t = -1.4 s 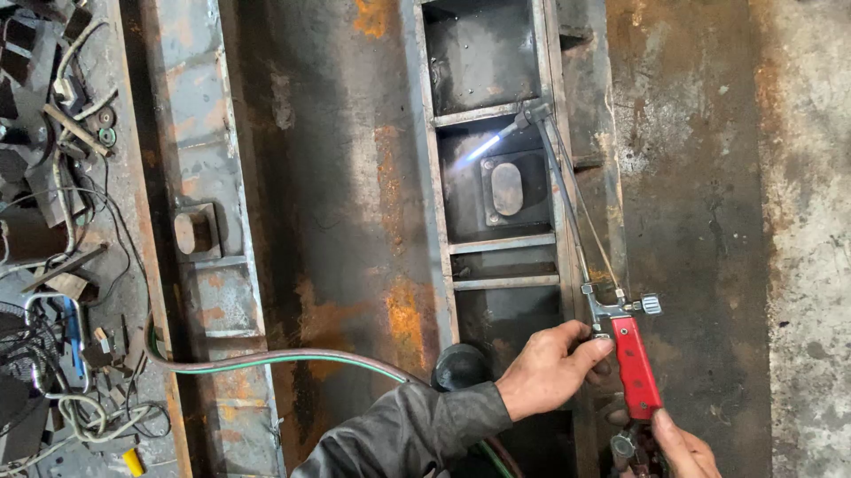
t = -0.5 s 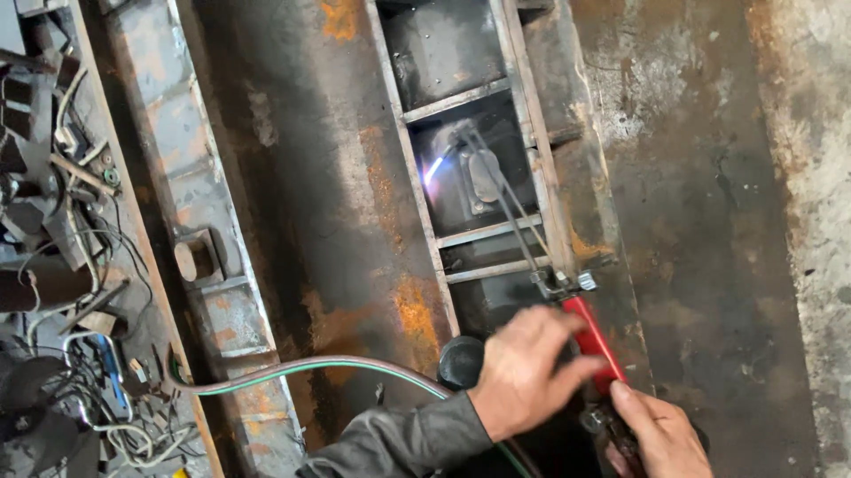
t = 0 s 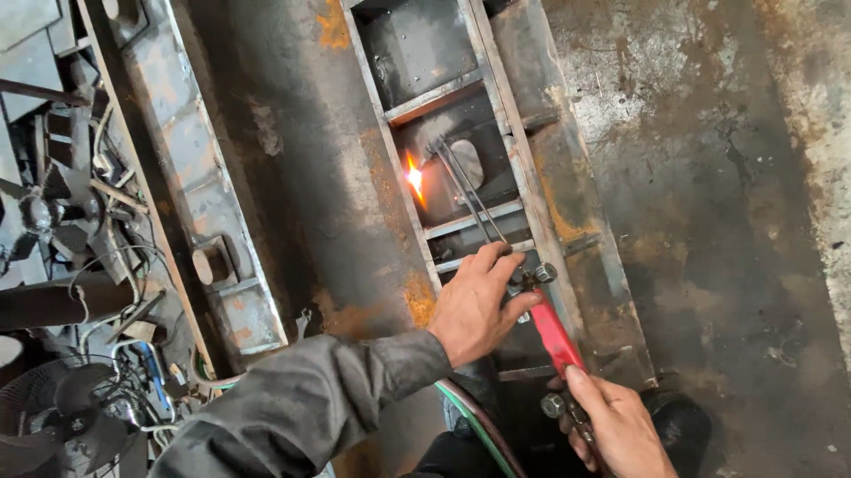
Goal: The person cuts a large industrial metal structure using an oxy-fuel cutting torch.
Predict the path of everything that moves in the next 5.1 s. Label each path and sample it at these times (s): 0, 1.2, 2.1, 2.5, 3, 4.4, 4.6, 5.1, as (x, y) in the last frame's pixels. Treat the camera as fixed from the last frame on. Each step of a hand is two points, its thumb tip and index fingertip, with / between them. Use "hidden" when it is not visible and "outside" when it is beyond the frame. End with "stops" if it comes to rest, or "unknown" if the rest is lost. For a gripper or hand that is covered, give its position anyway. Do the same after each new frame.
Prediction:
red-handled oxy-fuel cutting torch: (545, 316) (528, 319) stops
left hand: (535, 303)/(520, 253) (541, 285)/(530, 257) (540, 281)/(532, 257) stops
right hand: (571, 364)/(559, 390) (542, 366)/(531, 389) (539, 367)/(530, 392) (538, 366)/(528, 393) (543, 364)/(532, 387) (552, 354)/(542, 373) (552, 355)/(541, 379) (547, 356)/(534, 379)

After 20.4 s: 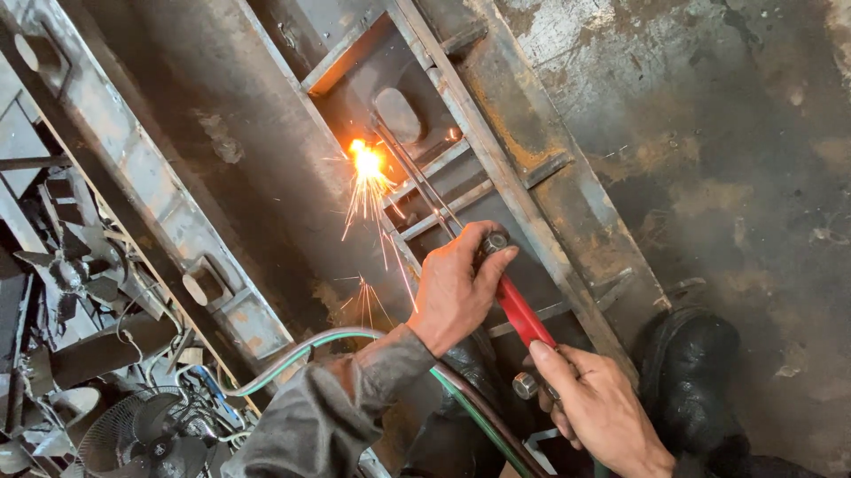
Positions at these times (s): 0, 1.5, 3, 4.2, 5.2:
left hand: (511, 253)/(498, 233) (509, 252)/(498, 230) (511, 241)/(504, 212) stops
right hand: (535, 343)/(533, 378) (535, 341)/(534, 378) (537, 344)/(538, 372) (532, 343)/(537, 362) (539, 334)/(537, 358)

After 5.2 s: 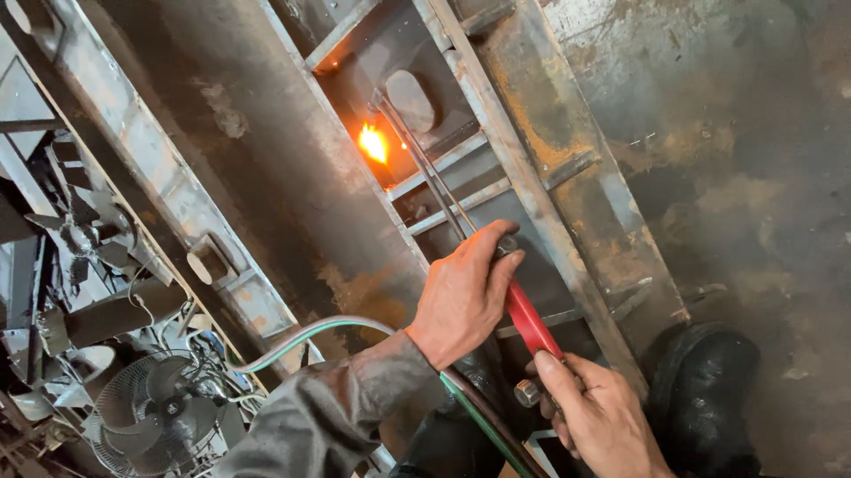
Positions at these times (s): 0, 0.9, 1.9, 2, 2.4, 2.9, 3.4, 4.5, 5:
right hand: (540, 354)/(536, 376) (549, 345)/(541, 368) (557, 342)/(550, 365) (558, 342)/(550, 368) (564, 339)/(552, 370) (566, 341)/(552, 371) (563, 341)/(551, 370) (563, 340)/(556, 367) (557, 346)/(553, 371)

